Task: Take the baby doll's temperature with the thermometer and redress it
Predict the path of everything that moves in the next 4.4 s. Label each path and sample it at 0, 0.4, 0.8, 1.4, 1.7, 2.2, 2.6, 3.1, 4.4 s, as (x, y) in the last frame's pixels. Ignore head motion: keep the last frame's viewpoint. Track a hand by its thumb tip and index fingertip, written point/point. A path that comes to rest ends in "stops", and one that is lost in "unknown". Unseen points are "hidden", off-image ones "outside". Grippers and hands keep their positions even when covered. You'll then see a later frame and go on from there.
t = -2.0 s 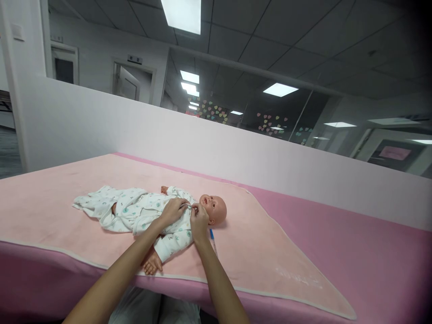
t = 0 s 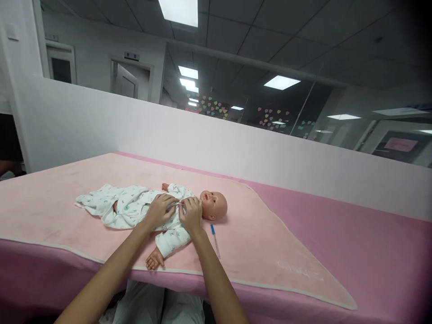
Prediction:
left hand: (175, 206)/(181, 202) (176, 205)/(179, 203) (175, 205)/(177, 204) (176, 204)/(179, 202) (176, 206)/(179, 204) (163, 208)/(165, 204) (160, 207)/(166, 204) (160, 207)/(166, 204) (161, 205)/(163, 207)
right hand: (181, 205)/(181, 206) (183, 204)/(182, 205) (182, 203)/(183, 205) (183, 203)/(183, 205) (184, 203)/(182, 204) (166, 207)/(165, 205) (167, 205)/(168, 206) stops

